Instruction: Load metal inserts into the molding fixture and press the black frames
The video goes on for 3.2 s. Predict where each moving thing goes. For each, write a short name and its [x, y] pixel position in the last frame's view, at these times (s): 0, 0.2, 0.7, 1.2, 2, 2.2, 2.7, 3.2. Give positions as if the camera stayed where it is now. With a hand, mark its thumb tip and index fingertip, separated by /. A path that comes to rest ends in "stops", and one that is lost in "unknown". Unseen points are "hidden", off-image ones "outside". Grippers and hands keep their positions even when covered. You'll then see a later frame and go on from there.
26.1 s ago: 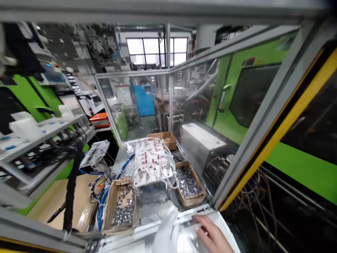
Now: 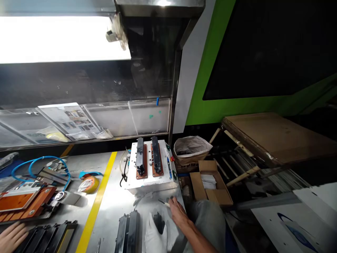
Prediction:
small trimming knife: [166, 204] [177, 198] hidden hidden hidden hidden hidden hidden
left hand: [161, 228]/[155, 211] [159, 213]/[152, 201] [160, 163]/[159, 158] [158, 165]/[157, 157] [158, 163]/[158, 157] [157, 163]/[157, 156] [161, 161]/[157, 154] [159, 152]/[157, 146]
right hand: [175, 211]/[168, 206] [181, 204]/[176, 199] [170, 159]/[161, 155] [169, 160]/[160, 158] [168, 158]/[159, 157] [167, 158]/[158, 157] [168, 150]/[159, 146] [164, 146]/[157, 145]

